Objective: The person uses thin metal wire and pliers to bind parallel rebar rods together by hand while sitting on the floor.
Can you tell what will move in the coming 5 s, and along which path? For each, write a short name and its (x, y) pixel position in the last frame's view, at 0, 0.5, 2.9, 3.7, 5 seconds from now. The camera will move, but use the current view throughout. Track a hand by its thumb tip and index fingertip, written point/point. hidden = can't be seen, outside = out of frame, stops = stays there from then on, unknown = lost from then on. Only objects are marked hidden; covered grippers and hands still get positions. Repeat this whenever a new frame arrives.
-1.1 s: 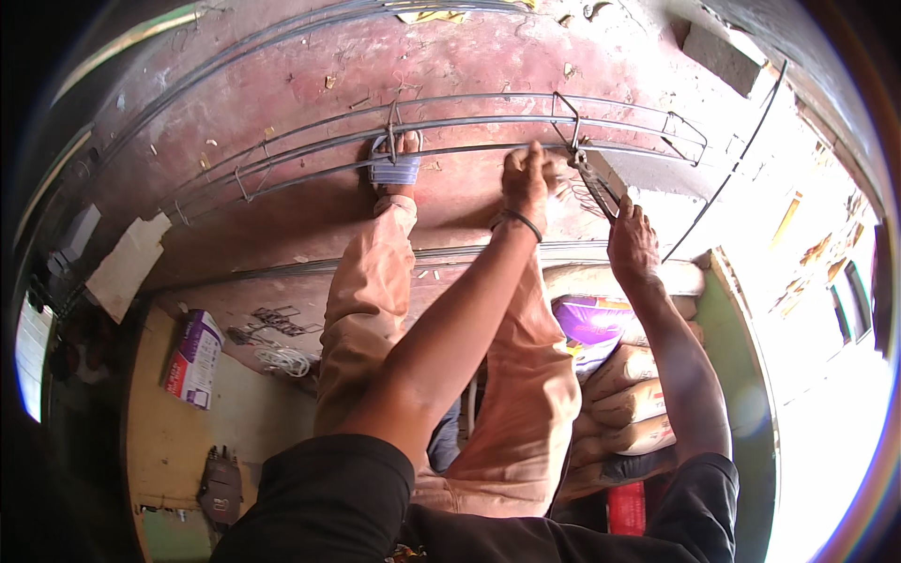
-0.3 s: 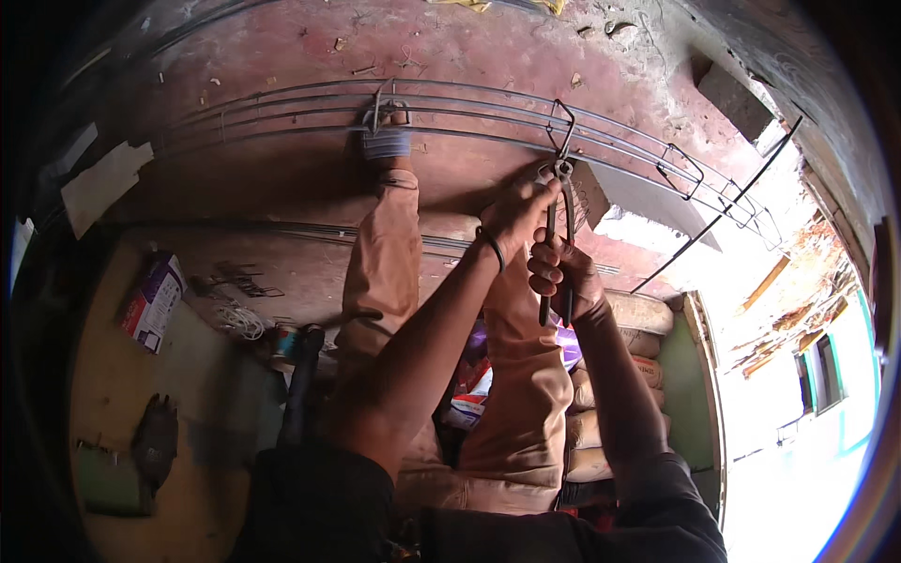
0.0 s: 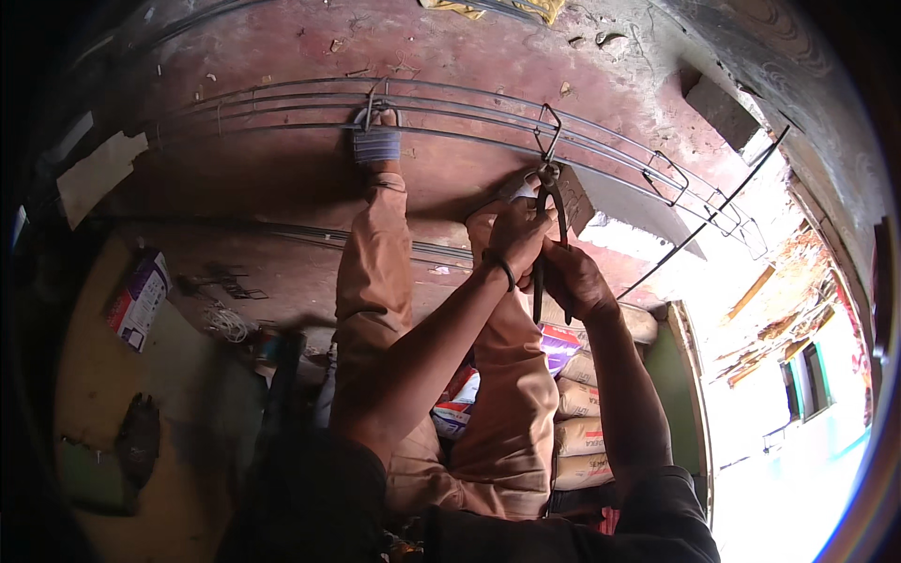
long-handled metal pliers: (550, 228) (551, 226) (555, 221) (577, 223) (569, 227)
left hand: (553, 213)/(546, 214) (553, 203)/(553, 211) (490, 139)/(504, 144) (582, 198)/(576, 197) (585, 190)/(584, 204)
right hand: (548, 241)/(527, 254) (537, 248)/(537, 240) (546, 248)/(539, 234) (581, 267)/(610, 222) (564, 253)/(552, 258)

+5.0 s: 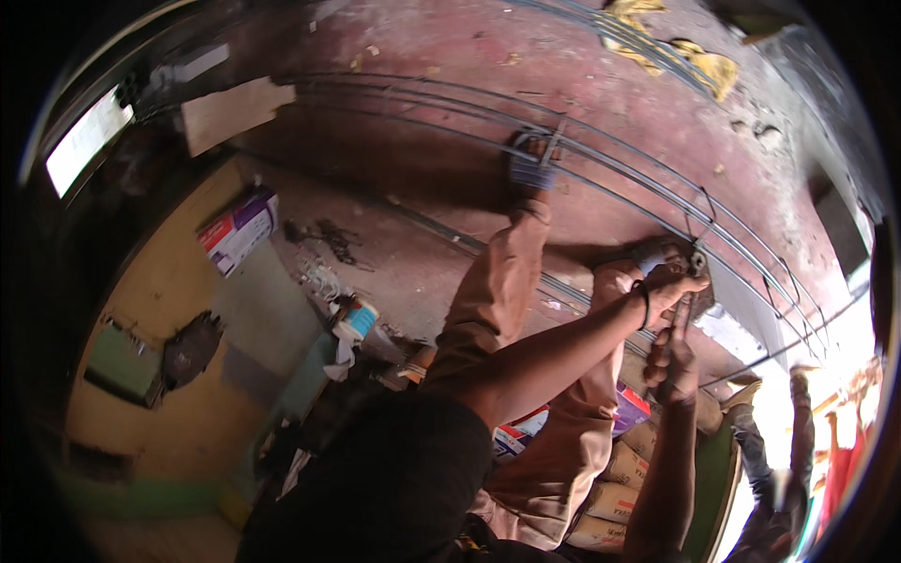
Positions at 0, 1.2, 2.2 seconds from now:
long-handled metal pliers: (684, 308) (657, 302) (536, 474)
left hand: (708, 278)/(703, 289) (688, 277)/(689, 269) (561, 435)/(558, 427)
right hand: (673, 332)/(661, 334) (638, 328)/(650, 319) (536, 483)/(522, 471)

